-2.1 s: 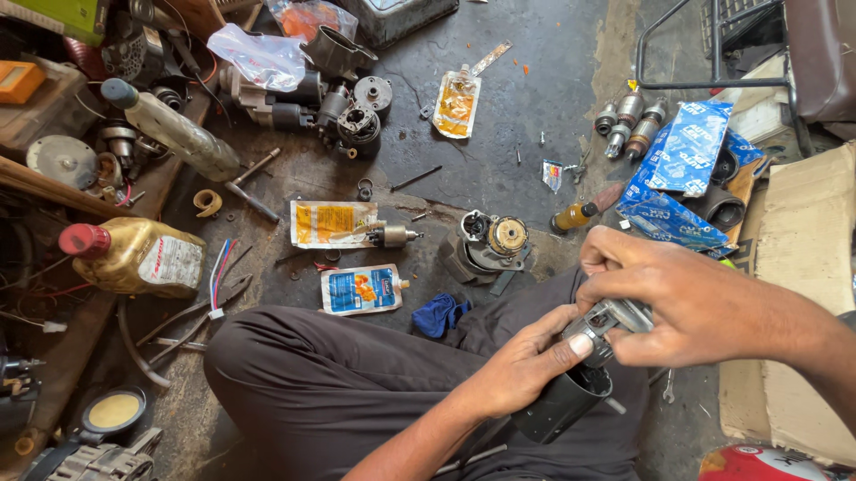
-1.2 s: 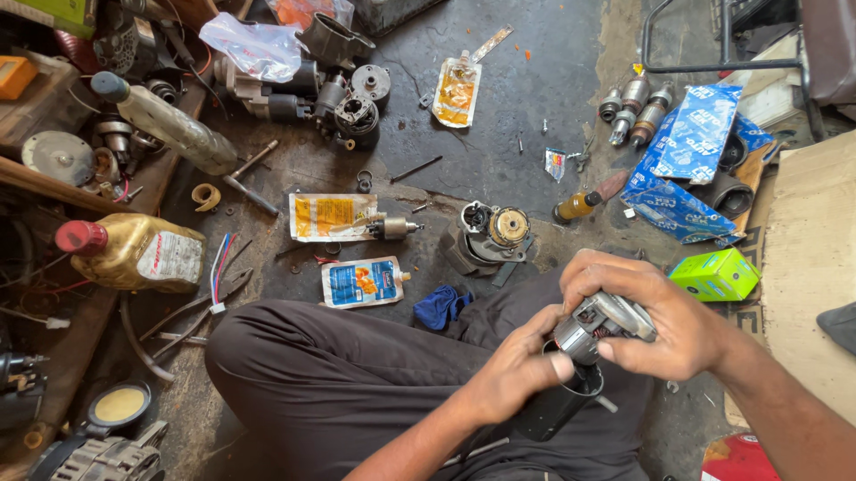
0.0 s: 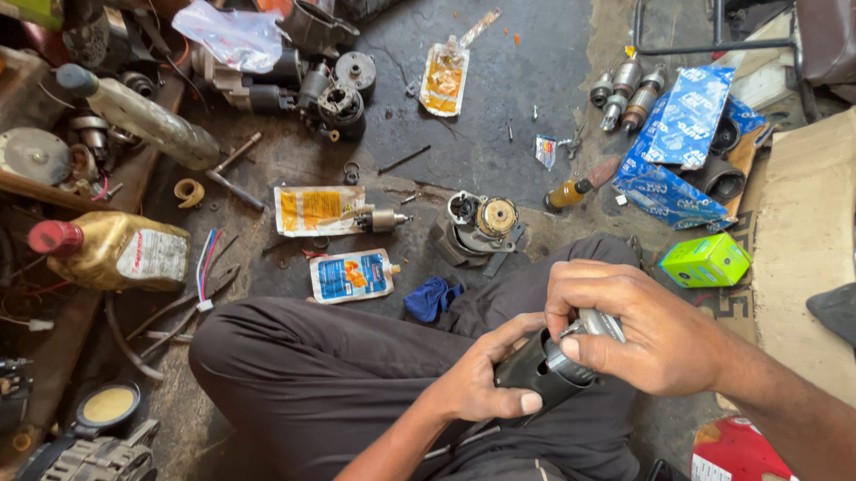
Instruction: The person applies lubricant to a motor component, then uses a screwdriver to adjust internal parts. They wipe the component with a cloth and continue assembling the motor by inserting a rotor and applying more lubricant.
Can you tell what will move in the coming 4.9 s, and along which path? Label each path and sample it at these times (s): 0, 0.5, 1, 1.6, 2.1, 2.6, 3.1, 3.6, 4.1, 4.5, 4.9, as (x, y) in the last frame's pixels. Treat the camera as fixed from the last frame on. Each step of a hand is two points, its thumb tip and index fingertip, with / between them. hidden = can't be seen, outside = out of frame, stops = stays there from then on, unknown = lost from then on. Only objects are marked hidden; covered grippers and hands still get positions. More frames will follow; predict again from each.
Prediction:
black cylindrical motor housing: (538, 378) (564, 356) (557, 353) (565, 348) (560, 346) (562, 341) (563, 336) (551, 322) (468, 195) (375, 178) (403, 206)
rotor with silver end cap: (584, 342) (591, 337) (580, 323) (580, 327) (569, 311) (567, 306) (594, 297) (566, 276) (457, 141) (352, 133) (390, 166)
long T-handle socket wrench: (464, 436) (464, 436) (464, 436) (464, 436) (464, 436) (464, 436) (464, 436) (464, 436) (465, 314) (526, 258) (528, 94)
left hand: (542, 407)/(565, 324) (574, 401)/(586, 335) (564, 397)/(586, 342) (567, 389)/(581, 336) (570, 378)/(586, 340) (577, 367)/(595, 287) (591, 359)/(594, 251) (572, 319)/(566, 260) (467, 169)/(445, 131) (342, 141)/(373, 133) (388, 183)/(407, 175)
right hand: (570, 351)/(574, 332) (593, 329)/(577, 318) (585, 352)/(573, 314) (581, 319)/(571, 314) (576, 315)/(566, 299) (571, 314)/(549, 291) (568, 376)/(623, 272) (547, 370)/(609, 271) (464, 379)/(457, 381) (541, 337)/(537, 317) (523, 108)/(527, 88)

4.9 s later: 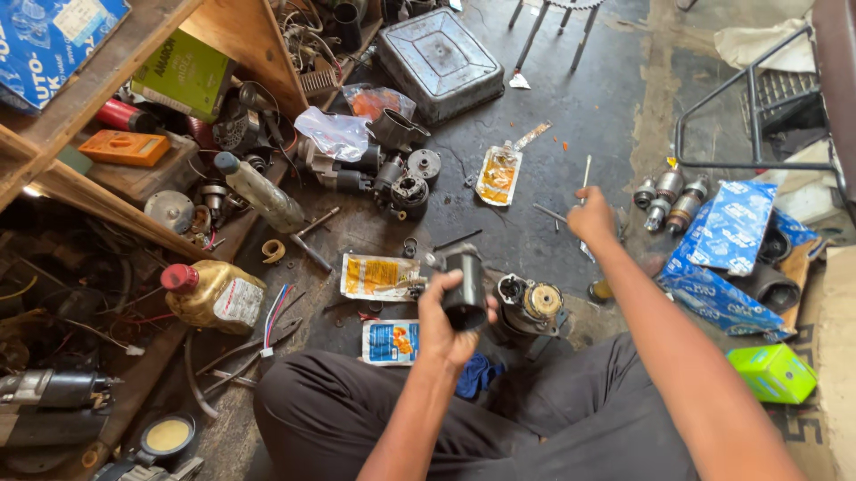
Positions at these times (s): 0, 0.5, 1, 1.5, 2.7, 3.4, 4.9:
black cylindrical motor housing: (464, 293) (515, 337) (570, 390) (573, 406) (571, 419) (441, 373) (550, 404)
rotor with silver end cap: (456, 257) (523, 292) (587, 351) (595, 366) (528, 408) hidden hidden
blue and white grease pouch: (392, 342) (392, 342) (392, 342) (392, 342) (392, 342) (392, 342) (627, 427)
left hand: (454, 272)/(470, 265) (508, 322)/(515, 298) (562, 375)/(575, 339) (562, 391)/(588, 350) (575, 462)/(532, 351) (467, 383)/(446, 333) (559, 436)/(547, 379)
right hand: (577, 208)/(581, 191) (567, 349)/(575, 274) (559, 437)/(611, 351) (557, 447)/(623, 369) (620, 413)/(576, 399) (486, 380)/(483, 366) (610, 425)/(621, 412)

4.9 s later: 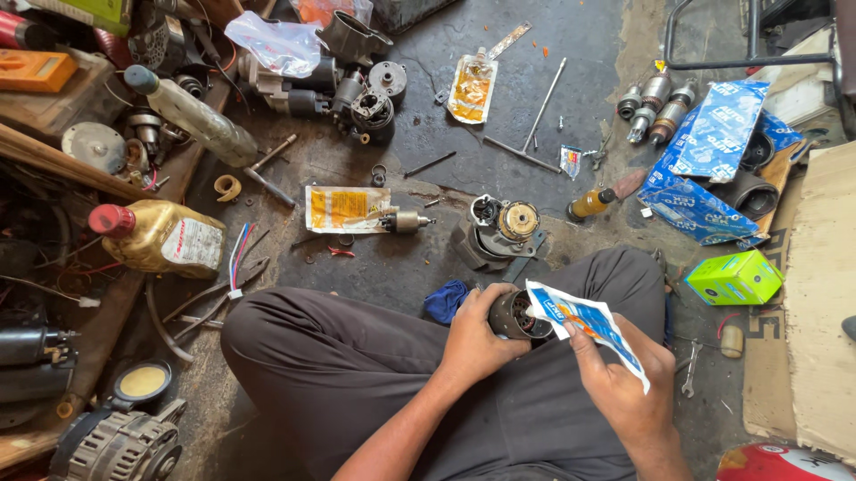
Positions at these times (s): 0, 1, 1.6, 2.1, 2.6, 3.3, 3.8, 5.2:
black cylindrical motor housing: (516, 315) (525, 314) (525, 313) (524, 313) (531, 317) (524, 332) (575, 326) (465, 124)
blue and white grease pouch: (586, 325) (567, 347) (600, 344) (584, 346) (629, 321) (528, 190) stops
left hand: (525, 344)/(513, 291) (525, 345)/(511, 289) (524, 344)/(511, 290) (529, 349)/(520, 296) (524, 349)/(516, 296) (519, 340)/(505, 300) (560, 324)/(559, 308) (472, 154)/(453, 116)
right hand: (573, 327)/(583, 314) (570, 354)/(559, 318) (586, 339)/(581, 312) (577, 354)/(564, 313) (610, 310)/(612, 286) (551, 221)/(562, 207) (570, 286)/(547, 277) (611, 300)/(622, 297)

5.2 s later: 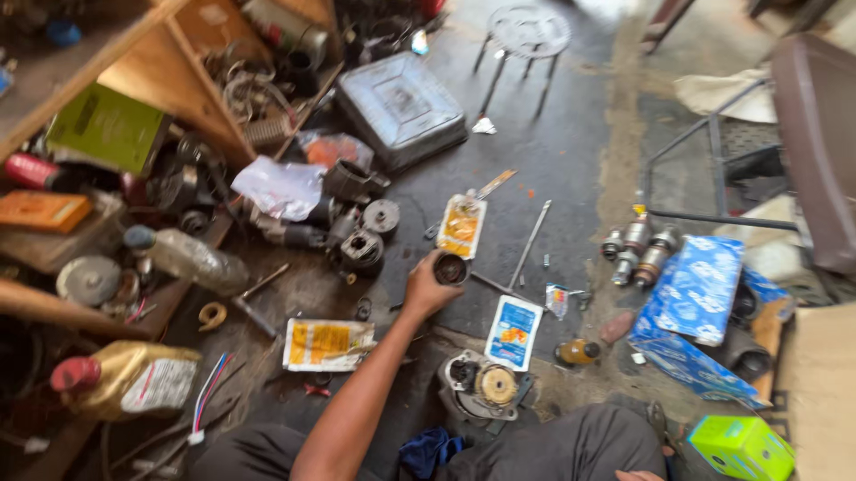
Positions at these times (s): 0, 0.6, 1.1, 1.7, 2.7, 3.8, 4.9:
black cylindrical motor housing: (451, 270) (443, 254) (432, 273) stops
blue cloth: (428, 452) (428, 452) (419, 449) (460, 475) outside outside outside
left hand: (463, 286)/(445, 249) (452, 274)/(427, 240) (453, 295)/(426, 250) (469, 463)/(492, 443) outside/(541, 457) outside outside
right hand: (618, 448)/(629, 444) (618, 465)/(623, 450) (429, 450)/(426, 424) outside outside/(550, 466) outside outside

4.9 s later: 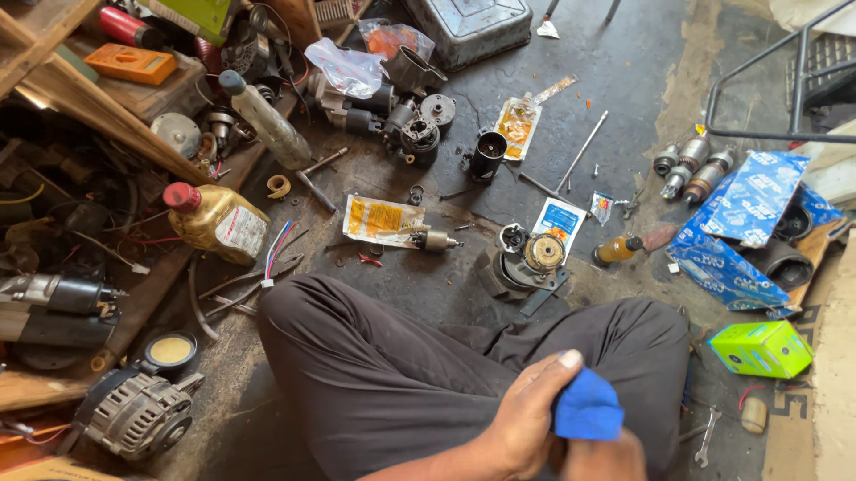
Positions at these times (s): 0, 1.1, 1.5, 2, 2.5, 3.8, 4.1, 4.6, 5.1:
blue cloth: (586, 405) (500, 361) (411, 267) stops
silver starter solenoid: (433, 240) (433, 240) (433, 240) (469, 222) (544, 289) (628, 333) (650, 315) (610, 271) (556, 255)
starter drive housing with gear: (531, 261) (531, 261) (531, 261) (531, 261) (531, 261) (551, 251) (542, 261) (546, 260) (538, 254)
left hand: (574, 357)/(591, 390) (484, 337)/(494, 351) (425, 296)/(438, 259) (462, 249)/(457, 230) (508, 296)/(540, 304) (527, 271)/(541, 216) (542, 297)/(506, 266) (541, 308)/(510, 235) (540, 308)/(513, 228)
right hand: (570, 422)/(576, 399) (498, 377)/(514, 367) (589, 361)/(612, 329) (529, 364)/(538, 342) (518, 322)/(554, 286) (642, 330)/(618, 329) (640, 331)/(635, 318) (568, 286)/(603, 277) (537, 271)/(572, 263)

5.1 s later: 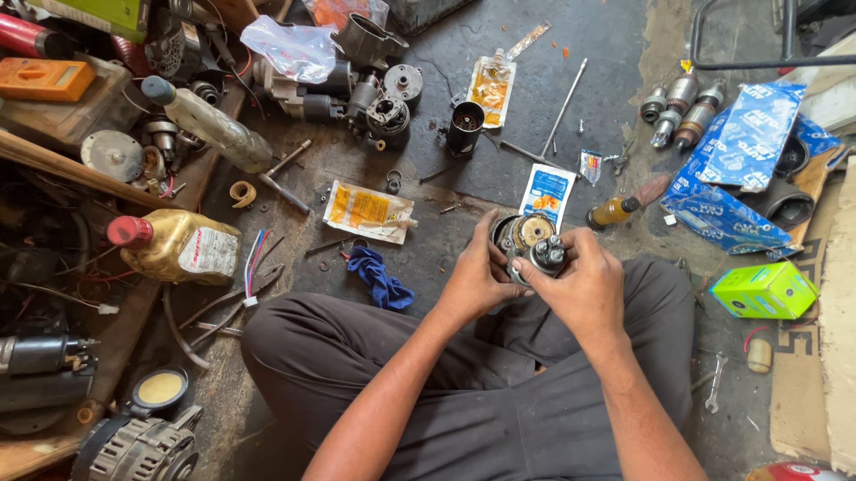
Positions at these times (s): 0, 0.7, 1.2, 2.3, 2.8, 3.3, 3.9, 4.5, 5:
blue and white grease pouch: (546, 195) (546, 195) (546, 195) (546, 195) (544, 182) (699, 261) (661, 314) (647, 301) (693, 297)
blue cloth: (379, 277) (354, 267) (374, 288) (449, 298) stops
silver starter solenoid: (543, 257) (607, 258) (640, 331) (420, 277) (436, 289) (516, 286) (539, 305) (536, 300) (524, 298)
starter drive housing with gear: (522, 244) (544, 243) stops
left hand: (529, 293)/(492, 208) (390, 289)/(386, 287) (412, 307)/(411, 308) (452, 281)/(439, 273) (468, 295)/(453, 283) (553, 309)/(543, 286) (572, 327)/(558, 311) (568, 325)/(556, 308) (559, 317)/(534, 296)
right hand: (522, 259)/(559, 246) (598, 253)/(622, 243) (679, 320)/(632, 322) (548, 214)/(568, 209) (533, 207)/(558, 208) (639, 294)/(634, 277) (592, 333)/(590, 320) (582, 329)/(582, 312) (614, 311)/(618, 295)

